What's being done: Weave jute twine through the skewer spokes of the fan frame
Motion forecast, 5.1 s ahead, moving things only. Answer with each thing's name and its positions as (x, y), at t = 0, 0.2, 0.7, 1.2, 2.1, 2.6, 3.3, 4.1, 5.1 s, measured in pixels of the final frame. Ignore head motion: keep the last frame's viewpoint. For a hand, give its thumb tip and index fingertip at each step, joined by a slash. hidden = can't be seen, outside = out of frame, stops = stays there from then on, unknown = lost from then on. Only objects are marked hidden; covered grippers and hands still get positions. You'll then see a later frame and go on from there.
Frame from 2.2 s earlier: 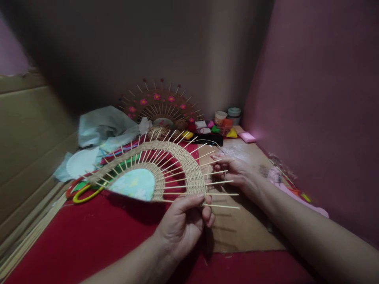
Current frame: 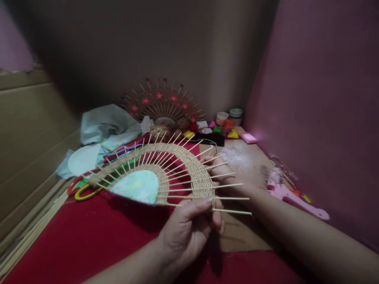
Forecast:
woven skewer fan frame: (156, 168) (157, 168) (158, 169) (165, 168) (156, 175) (152, 183) (152, 186) (155, 208) (156, 211)
jute twine strand: hidden (204, 160) (199, 158) (204, 156) (205, 160) (206, 157) (204, 170) (202, 170) (202, 167)
left hand: (213, 200)/(221, 206) (219, 207)/(228, 205) (196, 171)/(202, 165) (203, 166)/(206, 167) (202, 177)/(194, 185) (205, 192)/(197, 198) (202, 199)/(201, 195) (190, 170)/(188, 172) (191, 177)/(188, 178)

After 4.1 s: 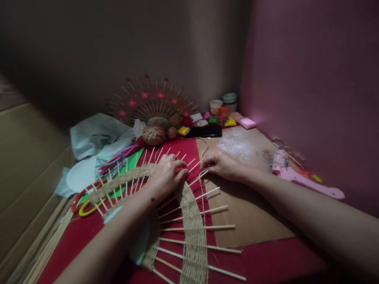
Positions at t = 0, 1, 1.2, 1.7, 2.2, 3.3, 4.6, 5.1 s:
jute twine strand: (201, 166) (199, 164) (200, 162) (196, 163) (197, 163) (195, 160) (183, 165) (179, 160)
left hand: (188, 169)/(187, 170) (189, 176)/(187, 177) (189, 176)/(188, 177) (193, 176)/(191, 179) (191, 173)/(196, 167) (183, 172)/(185, 175) (181, 171)/(180, 175) (176, 166)/(177, 169)
right hand: (203, 174)/(201, 175) (201, 164)/(202, 166) (201, 163)/(202, 165) (196, 165)/(196, 166) (196, 169)/(194, 169) (196, 165)/(194, 165) (194, 179)/(190, 182) outside/(168, 275)

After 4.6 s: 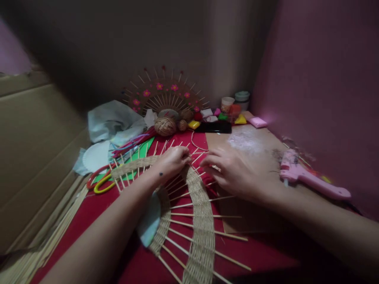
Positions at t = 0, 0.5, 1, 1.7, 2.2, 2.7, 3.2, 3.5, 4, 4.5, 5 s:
woven skewer fan frame: (169, 199) (168, 193) (166, 183) (179, 175) (176, 176) stops
jute twine strand: (193, 155) (189, 151) (179, 139) (176, 147) (170, 145) (167, 146) (166, 146) (167, 145) stops
left hand: (192, 160)/(190, 164) (186, 156)/(186, 159) (176, 140)/(176, 142) (175, 149)/(173, 151) (172, 144)/(172, 146) (162, 148)/(162, 143) (164, 143)/(166, 144) (169, 140)/(170, 142) (170, 143)/(171, 146) (168, 148)/(166, 148) (168, 147)/(169, 148)
right hand: (206, 166)/(201, 169) (193, 276)/(179, 248) (192, 258)/(179, 232) (239, 176)/(212, 174) (174, 149)/(172, 149) (172, 149)/(170, 149) stops

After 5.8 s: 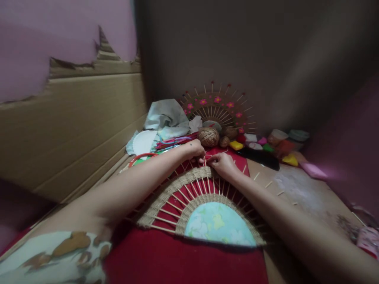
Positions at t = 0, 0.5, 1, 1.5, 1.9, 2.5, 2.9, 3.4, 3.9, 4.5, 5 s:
jute twine strand: (207, 159) (208, 158) (209, 155) (207, 152) (209, 149) (207, 151) (212, 154) (211, 154) (215, 137) (218, 156) (200, 150)
left hand: (206, 158)/(205, 160) (211, 154)/(207, 156) (213, 151)/(210, 151) (206, 148)/(202, 149) (206, 149)/(203, 149) (198, 152)/(195, 153) (196, 156)/(193, 159) (195, 160)/(192, 161) (194, 162)/(193, 163) (195, 160)/(192, 161) (193, 155)/(191, 158)
right hand: (211, 163)/(206, 162) (212, 163)/(207, 162) (214, 165)/(207, 162) (214, 165)/(208, 162) (214, 165)/(208, 162) (215, 165)/(208, 162) (233, 155)/(224, 151) (230, 150)/(224, 146) (237, 120)/(234, 122) (244, 141)/(236, 134) (210, 163)/(204, 162)

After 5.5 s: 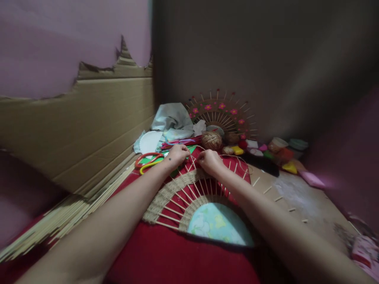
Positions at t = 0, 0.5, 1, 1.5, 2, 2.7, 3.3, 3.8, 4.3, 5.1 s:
jute twine strand: (197, 148) (196, 149) (196, 153) (188, 157) (177, 164) (175, 162) (176, 163) (178, 162) (183, 158) (181, 159)
left hand: (191, 155)/(191, 155) (189, 157)/(191, 158) (187, 162)/(187, 163) (184, 160)/(184, 162) (167, 159)/(170, 159) (167, 166)/(169, 165) (173, 166)/(173, 164) (174, 164)/(173, 163) (184, 156)/(180, 157) (178, 158)/(180, 156)
right hand: (201, 160)/(197, 161) (200, 159)/(195, 160) (202, 162)/(197, 162) (189, 163)/(185, 164) (185, 166)/(183, 168) (181, 164)/(177, 166) (180, 167)/(177, 169) (185, 165)/(178, 163) (187, 163)/(182, 159) (187, 165)/(181, 162)

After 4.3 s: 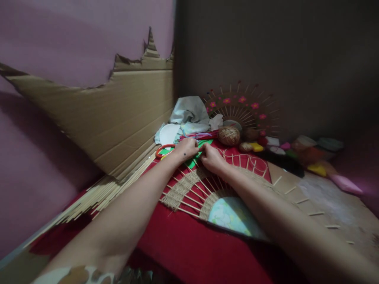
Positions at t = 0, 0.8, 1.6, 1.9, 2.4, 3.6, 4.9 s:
left hand: (201, 149)/(197, 149) (195, 150)/(196, 149) (194, 153)/(194, 156) (192, 151)/(193, 153) (190, 153)/(195, 147) (188, 163)/(191, 163) (185, 163)/(182, 163)
right hand: (204, 156)/(199, 151) (204, 158)/(198, 154) (197, 161)/(197, 160) (198, 161)/(198, 162) (199, 160)/(199, 161) (217, 227)/(212, 202) (218, 229)/(213, 202)

